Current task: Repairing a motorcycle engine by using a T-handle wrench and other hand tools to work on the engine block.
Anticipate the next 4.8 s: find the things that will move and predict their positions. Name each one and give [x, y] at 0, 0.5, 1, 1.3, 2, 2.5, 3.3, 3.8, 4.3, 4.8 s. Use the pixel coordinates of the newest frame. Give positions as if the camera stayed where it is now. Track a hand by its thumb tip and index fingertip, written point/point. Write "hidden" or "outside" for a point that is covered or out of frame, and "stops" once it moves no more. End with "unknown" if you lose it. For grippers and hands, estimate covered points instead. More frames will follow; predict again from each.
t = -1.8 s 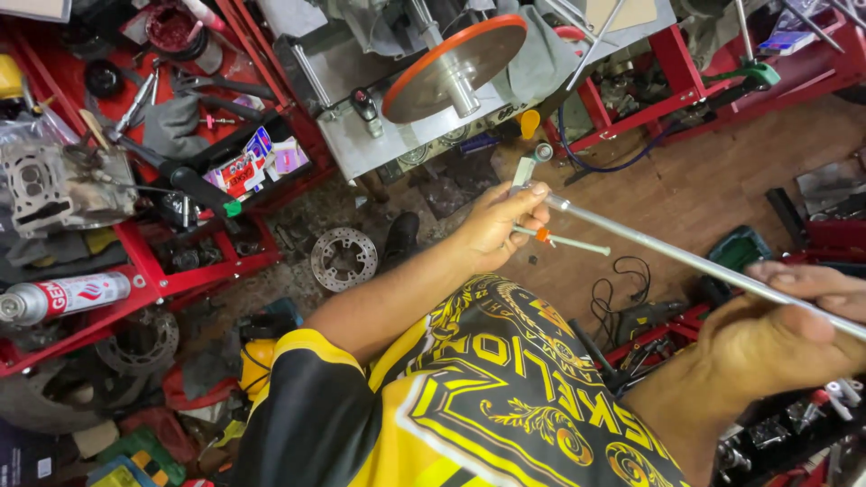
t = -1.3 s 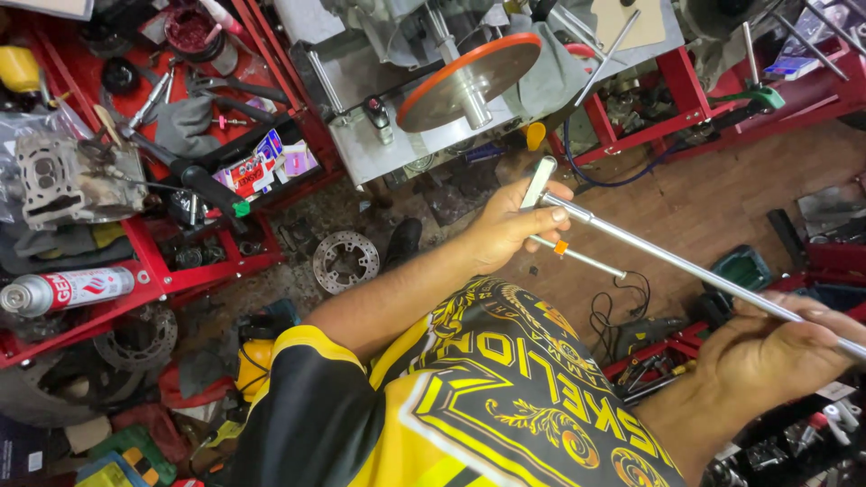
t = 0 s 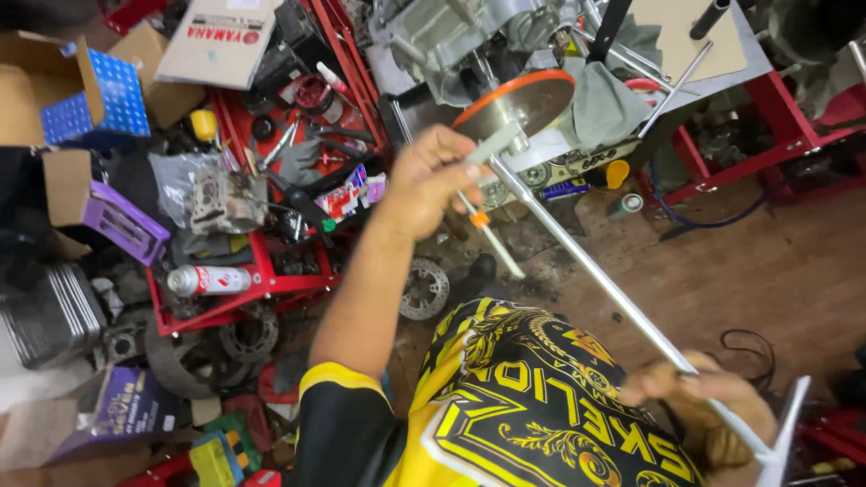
long chrome T-handle socket wrench: [636, 314] [582, 181] [578, 182] [588, 165] [597, 187] [597, 182] [656, 182] [675, 152] [638, 164] [625, 175]
flat metal bar with long bolt and orange tab: [490, 146] [476, 47] [484, 46] [489, 42] [500, 41] [485, 42] [478, 118] [544, 32] [567, 26] [569, 30]
left hand: [482, 173]/[474, 155] [452, 77]/[464, 45] [466, 76]/[472, 43] [468, 64]/[477, 46] [474, 66]/[485, 48] [456, 65]/[463, 52] [467, 129]/[463, 123] [535, 36]/[530, 31] [570, 36]/[564, 21] [568, 36]/[555, 27]
right hand: [686, 436]/[669, 386] [632, 294]/[633, 231] [612, 280]/[617, 233] [632, 264]/[635, 230] [645, 299]/[641, 256] [656, 293]/[660, 257] [757, 245]/[739, 228] [733, 243]/[721, 217] [678, 252]/[670, 227] [660, 261]/[655, 239]

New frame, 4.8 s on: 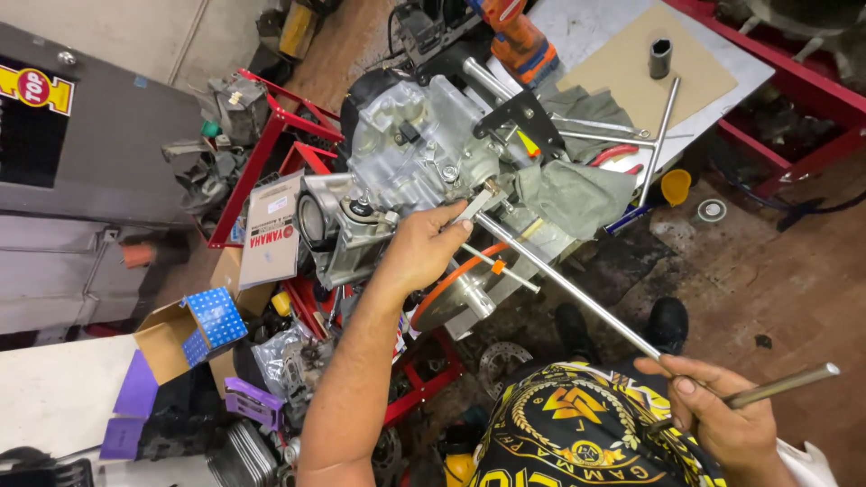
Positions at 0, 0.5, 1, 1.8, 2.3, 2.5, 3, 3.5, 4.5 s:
long chrome T-handle socket wrench: [595, 308] [631, 300] [639, 121] [585, 111] [588, 127] stops
flat metal bar with long bolt and orange tab: [472, 208] [416, 222] [396, 294] [418, 239] [400, 293] [390, 304] [397, 281] [411, 246] [415, 244]
left hand: [468, 224]/[464, 203] [407, 248]/[406, 217] [388, 319]/[387, 289] [406, 260]/[411, 234] [390, 315]/[385, 279] [379, 325]/[369, 290] [394, 298]/[404, 276] [415, 254]/[422, 243] [410, 262]/[395, 248]
right hand: [683, 387]/[668, 358] [764, 410]/[746, 370] [651, 212]/[642, 192] [548, 215]/[548, 207] [415, 294]/[424, 294] [405, 306]/[411, 292] [394, 294]/[403, 285] [408, 252]/[414, 255] [422, 248]/[435, 250]

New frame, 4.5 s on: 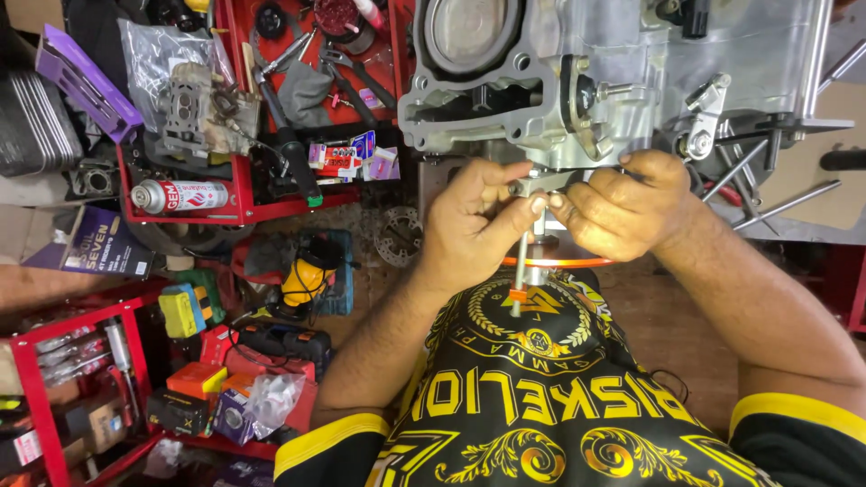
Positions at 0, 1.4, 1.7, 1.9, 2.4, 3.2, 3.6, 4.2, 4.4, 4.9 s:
flat metal bar with long bolt and orange tab: [555, 181] [540, 180] [540, 179] [536, 179] [528, 177] [540, 177] [534, 184] [529, 181] [535, 181] [540, 178]
left hand: [536, 203]/[526, 163] [519, 200]/[504, 165] [517, 197]/[501, 164] [514, 202]/[497, 167] [486, 197]/[465, 169] [522, 200]/[516, 156] [517, 195]/[521, 165] [518, 191]/[515, 159] [522, 191]/[519, 160] [534, 192]/[527, 161]
right hand: [557, 191]/[566, 205] [564, 186]/[567, 204] [572, 189]/[570, 202] [568, 186]/[572, 203] [587, 198]/[582, 206] [722, 180]/[754, 171] [717, 179]/[740, 170] [749, 179]/[762, 153] [783, 186]/[789, 178] [706, 262]/[716, 245]

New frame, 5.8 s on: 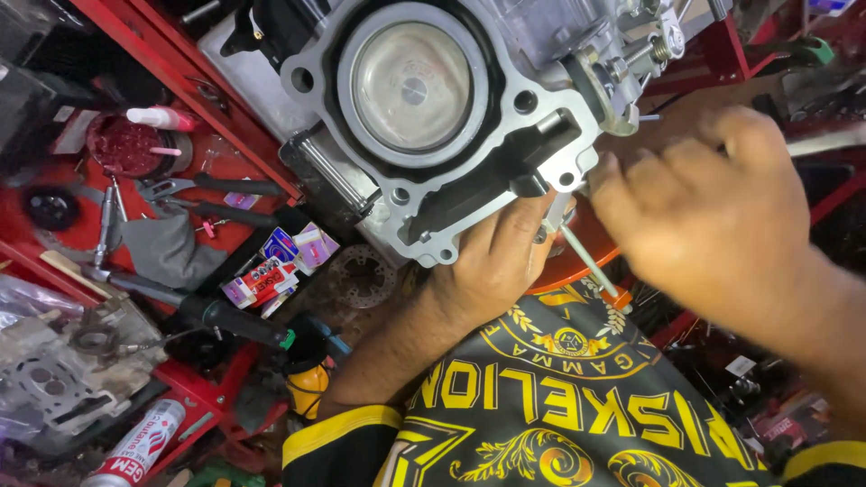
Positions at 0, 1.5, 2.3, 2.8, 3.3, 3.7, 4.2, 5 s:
flat metal bar with long bolt and orange tab: [556, 211] [562, 205] [561, 202] [561, 201] [561, 200] [573, 181] [623, 133] [568, 163]
silver offset ring spanner: [771, 149] hidden [674, 122] [679, 112] [780, 133] [669, 202] [716, 195] [716, 224]
left hand: [555, 203]/[554, 184] [568, 198]/[554, 180] [561, 193]/[553, 178] [563, 193]/[553, 174] [565, 188]/[551, 182] [580, 196]/[554, 176] [609, 181]/[615, 176] [583, 181]/[560, 205]
right hand: [616, 162]/[627, 191] [595, 188]/[601, 179] [596, 195]/[598, 180] [593, 181]/[598, 171] [615, 152]/[629, 182] [625, 244]/[652, 206] [654, 188]/[659, 139] [656, 241]/[645, 216]

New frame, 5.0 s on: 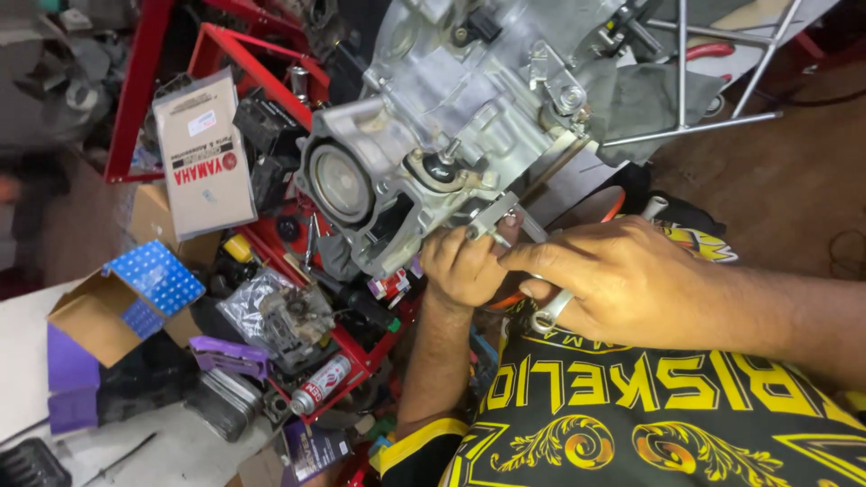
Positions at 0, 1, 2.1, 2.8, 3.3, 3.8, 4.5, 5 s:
flat metal bar with long bolt and orange tab: [495, 212] [496, 216] [488, 221] [482, 214] [482, 204] [500, 195] [494, 201] [495, 205]
silver offset ring spanner: [595, 268] [643, 206] [564, 208] [569, 260] [563, 158] [574, 191] [590, 238] [583, 166]
left hand: [507, 226]/[493, 245] [482, 249]/[465, 251] [493, 250]/[476, 238] [464, 249]/[473, 229] [492, 225]/[479, 230] [480, 223]/[478, 211] [497, 225]/[470, 214] [513, 218]/[471, 223]
right hand: [537, 280]/[510, 260] [546, 220]/[543, 240] [531, 246]/[541, 226] [479, 249]/[481, 223] [513, 191]/[515, 202] [485, 265]/[509, 270] [513, 255]/[534, 251] [541, 201]/[541, 202]

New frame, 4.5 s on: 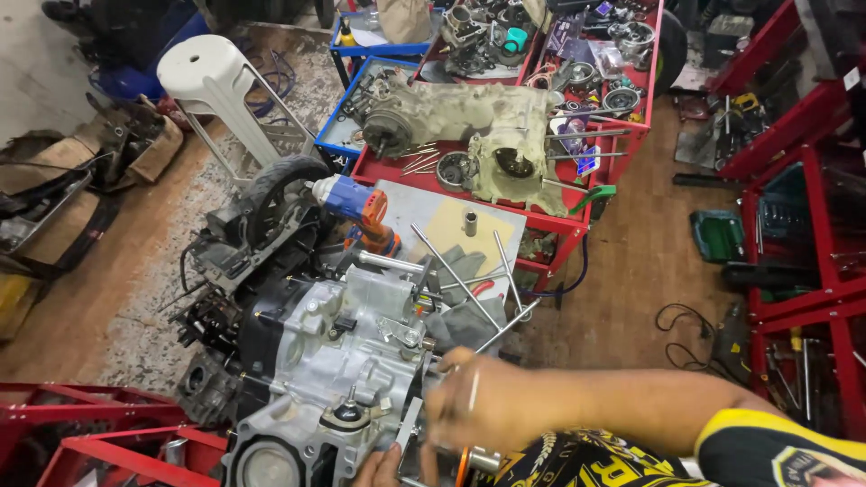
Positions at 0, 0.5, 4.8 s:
silver offset ring spanner: [474, 390] [444, 352] [589, 357]
left hand: [420, 445]/[393, 448] [426, 424]/[396, 447] unknown
right hand: [432, 434]/[447, 425] [432, 387]/[434, 392] [584, 359]/[551, 347]

